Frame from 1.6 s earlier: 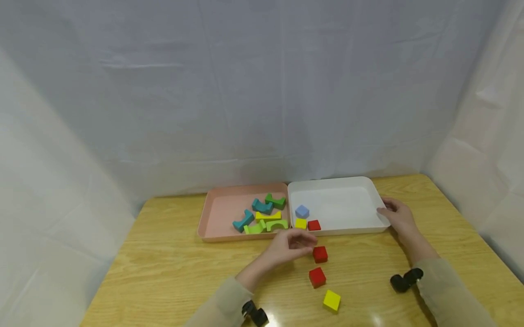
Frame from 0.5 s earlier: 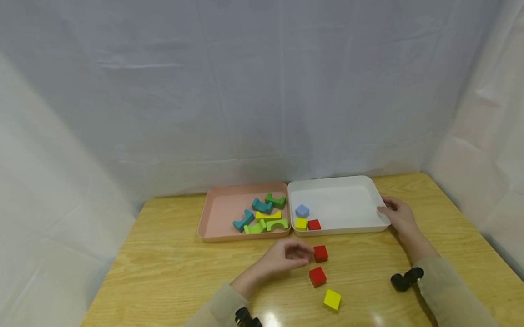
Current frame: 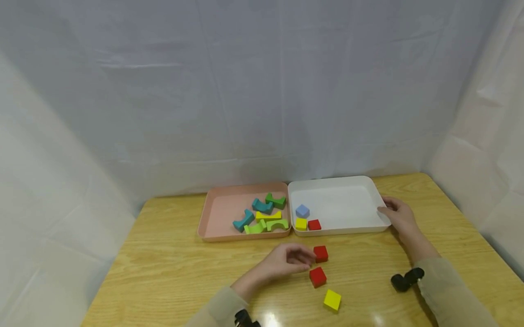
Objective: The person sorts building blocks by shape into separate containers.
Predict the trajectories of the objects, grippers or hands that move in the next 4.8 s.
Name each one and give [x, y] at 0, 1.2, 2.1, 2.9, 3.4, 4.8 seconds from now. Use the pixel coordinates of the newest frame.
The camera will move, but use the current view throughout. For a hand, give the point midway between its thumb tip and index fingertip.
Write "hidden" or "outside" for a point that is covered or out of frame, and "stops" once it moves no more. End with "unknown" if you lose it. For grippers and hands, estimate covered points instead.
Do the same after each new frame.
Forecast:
red cube block: [318, 277] [318, 276] [318, 277] [318, 279] [320, 279] [323, 259]
left hand: [305, 257] [310, 268] [309, 268] [310, 271] [311, 270] [313, 250]

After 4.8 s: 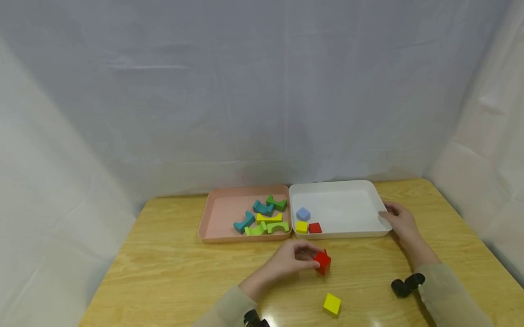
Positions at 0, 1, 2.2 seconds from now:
red cube block: [323, 263] [322, 240] hidden
left hand: [313, 253] [312, 232] unknown

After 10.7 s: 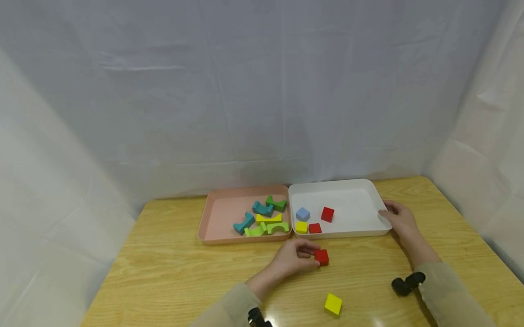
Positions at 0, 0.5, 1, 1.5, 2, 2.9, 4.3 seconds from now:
red cube block: [322, 257] [321, 257] [322, 257] [322, 256] [321, 257] [319, 258] [321, 245]
left hand: [311, 251] [311, 253] [311, 252] [311, 252] [310, 252] [310, 251] [311, 238]

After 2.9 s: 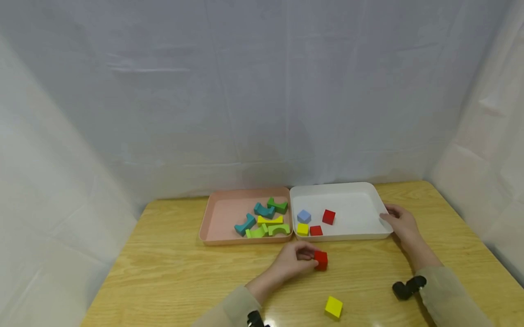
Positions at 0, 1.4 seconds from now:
red cube block: [320, 260] [322, 247]
left hand: [310, 253] [312, 240]

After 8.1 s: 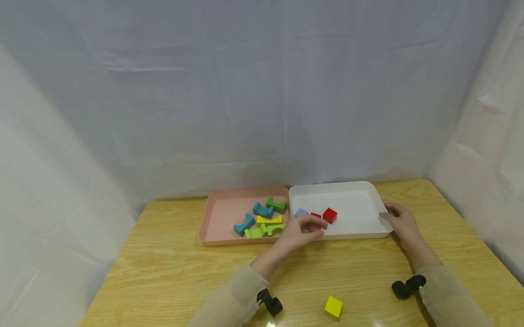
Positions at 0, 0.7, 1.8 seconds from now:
left hand: [317, 226] [318, 238] [318, 258]

